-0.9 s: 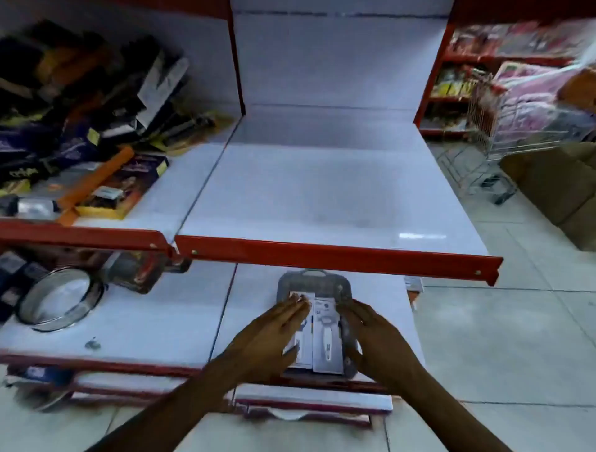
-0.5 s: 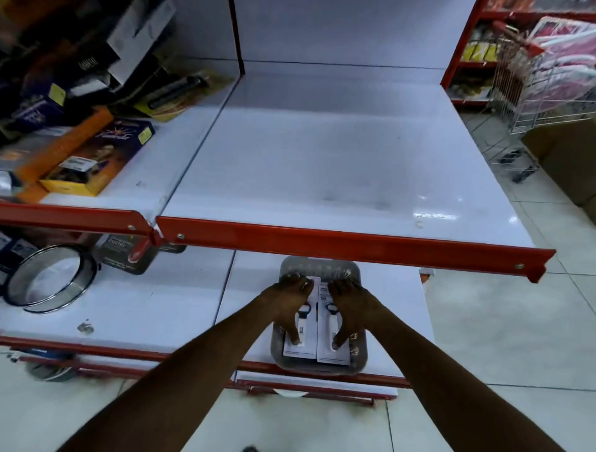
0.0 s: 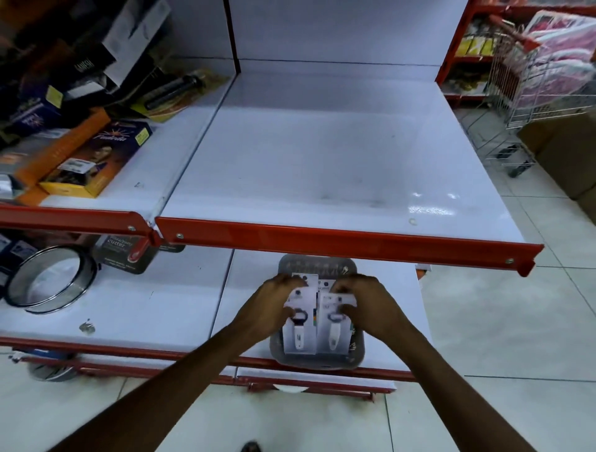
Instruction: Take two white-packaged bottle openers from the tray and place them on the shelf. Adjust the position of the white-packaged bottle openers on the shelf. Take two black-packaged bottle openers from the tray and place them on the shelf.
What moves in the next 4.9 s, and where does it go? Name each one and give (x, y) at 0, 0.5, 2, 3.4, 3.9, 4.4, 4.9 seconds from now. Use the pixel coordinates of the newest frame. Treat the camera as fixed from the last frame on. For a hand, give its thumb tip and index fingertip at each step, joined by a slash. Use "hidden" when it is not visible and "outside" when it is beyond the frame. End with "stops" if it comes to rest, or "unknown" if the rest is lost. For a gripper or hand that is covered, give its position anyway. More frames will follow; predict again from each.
white bottle opener in card pack: (300, 322) (285, 242) (285, 190) stops
white bottle opener in card pack: (335, 323) (411, 239) (331, 192) (333, 197) stops
black bottle opener in card pack: hidden (330, 322) (330, 322) (330, 322) (328, 315) (328, 315) (384, 307)
left hand: (293, 313)/(302, 286) (270, 192)/(251, 143) (294, 213)/(299, 167) (304, 335)/(310, 287) (300, 334)/(315, 272) (298, 323)/(307, 262) (300, 293)/(301, 272)
right hand: (337, 311)/(332, 296) (456, 174)/(436, 148) (320, 193)/(326, 173) (335, 335)/(331, 289) (336, 322)/(326, 273) (333, 316)/(326, 268) (399, 274)/(399, 269)

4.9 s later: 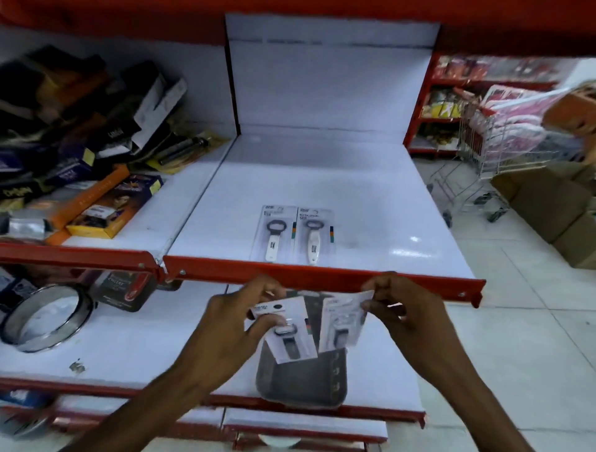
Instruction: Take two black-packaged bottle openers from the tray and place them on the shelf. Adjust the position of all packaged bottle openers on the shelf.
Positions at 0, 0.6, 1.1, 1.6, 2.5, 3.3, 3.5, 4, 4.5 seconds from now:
black bottle opener in card pack: (286, 330) (348, 215) (353, 231) (356, 237) (354, 240) stops
black bottle opener in card pack: (343, 322) (400, 219) (397, 235) (402, 240) (401, 245) (394, 237) stops
left hand: (284, 319)/(284, 300) (349, 179)/(346, 165) (360, 226)/(354, 203) (361, 248)/(355, 218) (354, 246)/(351, 211) (307, 257)/(315, 217) (307, 257)/(315, 219) (319, 254)/(320, 206) (317, 256)/(320, 213)
right hand: (368, 303)/(366, 298) (417, 183)/(409, 175) (387, 218)/(391, 203) (386, 238)/(386, 221) (380, 239)/(383, 222) (338, 243)/(341, 223) stops

